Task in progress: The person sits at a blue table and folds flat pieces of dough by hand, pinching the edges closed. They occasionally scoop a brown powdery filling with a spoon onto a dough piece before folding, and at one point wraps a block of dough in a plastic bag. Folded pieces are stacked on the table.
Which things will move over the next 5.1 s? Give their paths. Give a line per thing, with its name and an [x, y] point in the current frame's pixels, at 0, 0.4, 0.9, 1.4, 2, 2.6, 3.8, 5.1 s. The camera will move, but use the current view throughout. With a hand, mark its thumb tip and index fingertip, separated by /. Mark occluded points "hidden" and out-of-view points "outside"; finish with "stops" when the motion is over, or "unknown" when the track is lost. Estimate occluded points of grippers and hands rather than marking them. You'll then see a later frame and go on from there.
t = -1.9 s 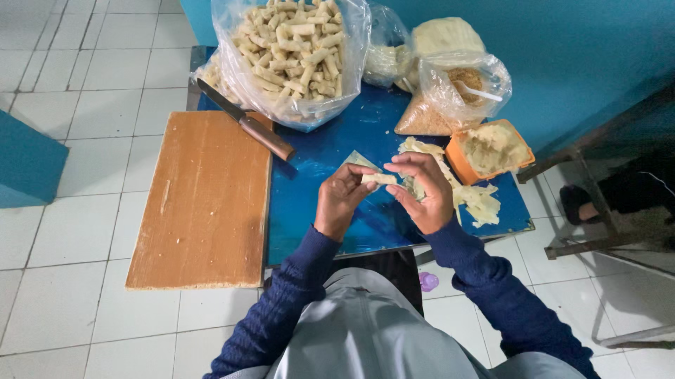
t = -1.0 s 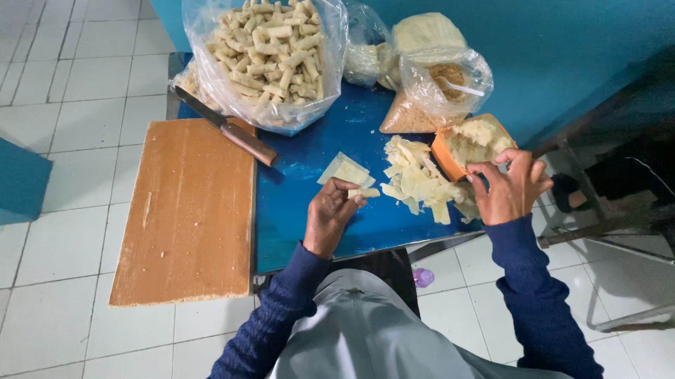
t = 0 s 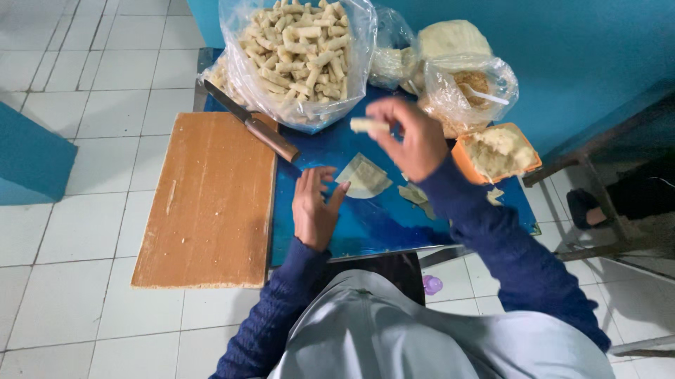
thin dough wrapper: [364, 176] [364, 176] [364, 176] [364, 176] [380, 193] [354, 211] stops
white plastic spoon: [486, 96] [486, 96] [486, 96] [475, 103] [482, 102] [501, 96] [377, 214] [384, 214]
left hand: [345, 188]/[332, 174] [351, 187]/[338, 174] [340, 172]/[340, 162] [351, 177]/[338, 146] [376, 188]/[377, 176] [339, 223]/[330, 196] [347, 217]/[338, 198] [347, 221]/[340, 201]
right hand: [375, 133]/[376, 115] [420, 52]/[412, 34] [519, 119]/[513, 116] [484, 103]/[484, 102] [501, 102]/[497, 102] [525, 106]/[520, 102] [400, 212]/[396, 208] [408, 210]/[403, 207]

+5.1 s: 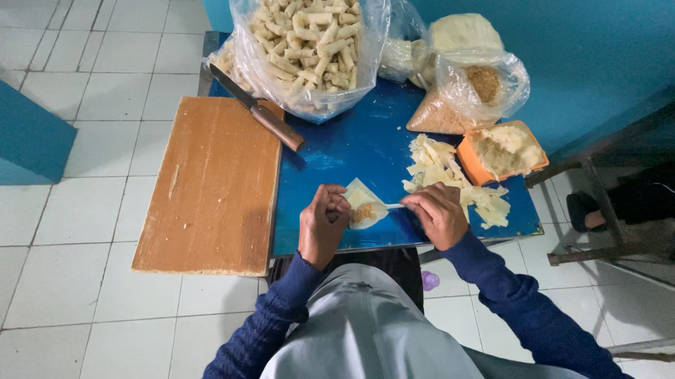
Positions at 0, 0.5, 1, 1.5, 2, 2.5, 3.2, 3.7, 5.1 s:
thin dough wrapper: [362, 204] [363, 205] [362, 203] [359, 201] [356, 201] [359, 198] [359, 195] [358, 196] [358, 181]
white plastic spoon: [386, 207] [483, 135] [490, 106] stops
left hand: [348, 213]/[343, 193] [351, 233]/[348, 203] [350, 218]/[351, 204] [349, 218]/[350, 209] [356, 233]/[352, 217] [350, 209]/[351, 212] [357, 213]/[353, 210] [355, 207]/[350, 205] [343, 210]/[335, 201]
right hand: [411, 205]/[406, 201] [507, 147]/[501, 144] [415, 195]/[412, 188] [382, 215]/[377, 203] [373, 219]/[369, 199] [369, 211]/[367, 206] [363, 214]/[362, 206] [362, 207]/[365, 203] [361, 185]/[352, 153]

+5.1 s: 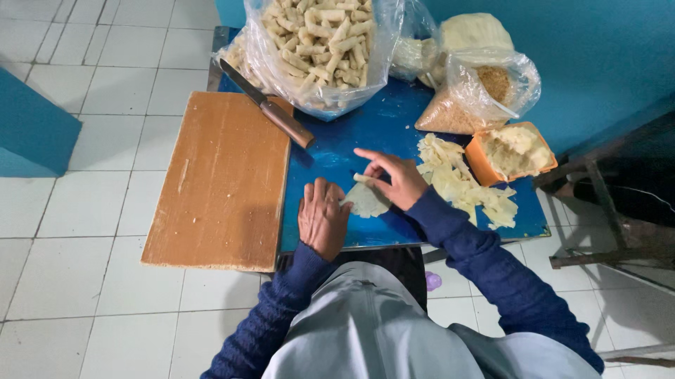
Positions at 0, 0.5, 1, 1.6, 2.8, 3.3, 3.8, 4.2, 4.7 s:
thin dough wrapper: [366, 201] [366, 201] [365, 197] [386, 184] [355, 200] stops
white plastic spoon: [501, 107] [495, 106] [490, 106] [501, 101] [374, 198] [379, 202] [525, 84] hidden hidden
left hand: [349, 207]/[341, 198] [348, 204]/[346, 197] [348, 202]/[348, 180] [383, 187]/[379, 169] [335, 208]/[324, 177] [337, 205]/[333, 176] [349, 220]/[343, 187] [347, 214]/[345, 190] [345, 212]/[348, 195]
right hand: [367, 183]/[359, 151] [456, 27]/[449, 1] [500, 116]/[504, 113] [520, 108]/[520, 114] [407, 201]/[406, 198] [417, 205]/[408, 199] [548, 114]/[546, 107] [382, 205]/[384, 193] [380, 201]/[378, 197]

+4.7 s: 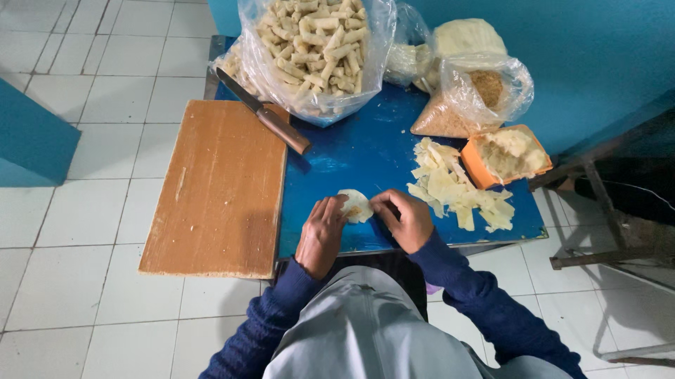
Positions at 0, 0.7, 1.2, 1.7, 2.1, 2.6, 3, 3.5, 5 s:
thin dough wrapper: [355, 205] [350, 211] [350, 211] [350, 208] [349, 208] [348, 205] [342, 208] [344, 194] hidden
small clear plastic bag: [408, 47] [408, 47] [408, 47] [408, 47] [408, 47] [408, 47] [408, 47] [408, 47] [391, 105]
thick stack of dough wrappers: [406, 60] [406, 60] [406, 60] [406, 60] [406, 60] [406, 60] [406, 60] [406, 60] [387, 115]
left hand: [343, 218]/[345, 200] [341, 221]/[343, 206] [348, 242]/[347, 221] [343, 214]/[343, 214] [350, 226]/[348, 219] [348, 215]/[343, 215] [328, 213]/[328, 207] [322, 213]/[323, 210] [294, 247]/[285, 228]
right hand: [377, 206]/[375, 202] [366, 223]/[356, 212] [367, 215]/[366, 212] [361, 214]/[357, 208] [358, 225]/[356, 216] [356, 218]/[356, 210] [362, 217]/[350, 202] [362, 199]/[334, 165] [382, 119]/[401, 98]

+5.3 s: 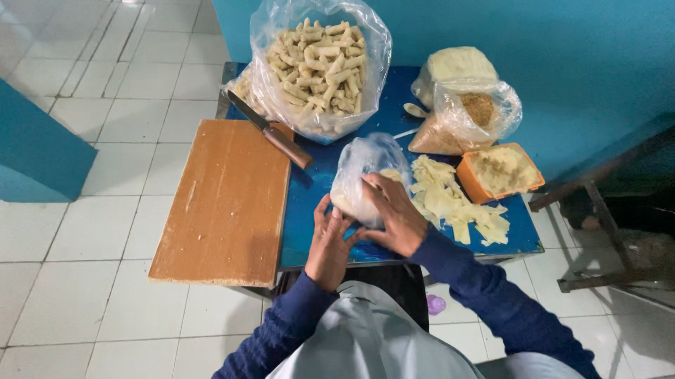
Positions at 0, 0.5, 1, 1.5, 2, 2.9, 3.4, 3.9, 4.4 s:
small clear plastic bag: [369, 181] [361, 209] [360, 198] [352, 191] [371, 186] [359, 213] [386, 197] [394, 212] [400, 231]
thick stack of dough wrappers: [356, 197] [347, 213] [348, 206] [386, 204] [265, 207] [257, 201] stops
thin stack of dough wrappers: hidden hidden hidden hidden hidden [391, 217] [430, 187] [355, 187] [355, 187]
left hand: [334, 214]/[329, 194] [326, 211]/[334, 196] [316, 197]/[319, 203] [304, 201]/[306, 203] [314, 204]/[320, 204] [309, 225]/[325, 191] [348, 217]/[335, 199] [374, 231]/[382, 223] [366, 230]/[368, 213]
right hand: [367, 231]/[366, 180] [359, 240]/[361, 192] [367, 226]/[369, 190] [394, 215]/[393, 177] [272, 202]/[269, 169] [392, 228]/[387, 201] [426, 181]/[421, 172] [392, 165]/[383, 148] [444, 259]/[421, 255]

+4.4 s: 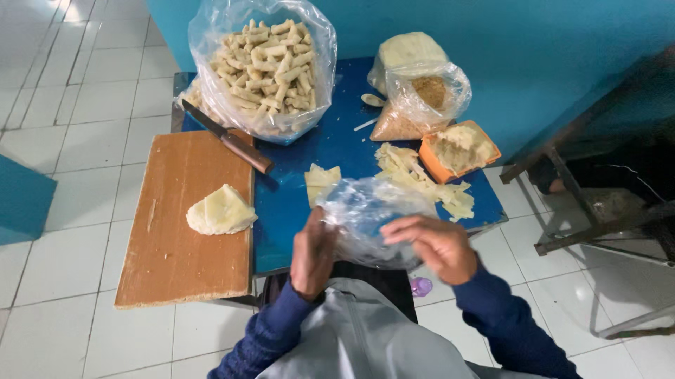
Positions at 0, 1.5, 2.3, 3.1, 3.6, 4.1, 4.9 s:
small clear plastic bag: [371, 221] [342, 38] [362, 3] stops
thin stack of dough wrappers: [322, 183] [322, 183] [322, 183] [327, 185] [331, 206] [327, 207] [332, 201]
large bag of dough rolls: [265, 68] [265, 68] [306, 60] [318, 60] stops
wooden cutting board: [191, 217] [191, 217] [191, 217] [191, 217] [191, 217] [178, 195] [180, 195]
knife with wooden handle: [225, 136] [225, 136] [225, 136] [225, 136] [225, 136] [217, 121] [216, 120]
left hand: [339, 225]/[341, 208] [161, 238]/[127, 212] [288, 241]/[281, 211] [317, 190]/[314, 184] [318, 205]/[319, 193] [319, 205]/[320, 181] [316, 205]/[305, 186]
right hand: [419, 242]/[396, 241] [351, 50]/[350, 4] [361, 14]/[357, 18] [332, 191]/[334, 174] [271, 160]/[257, 141] [244, 154]/[217, 122] [349, 188]/[348, 181]

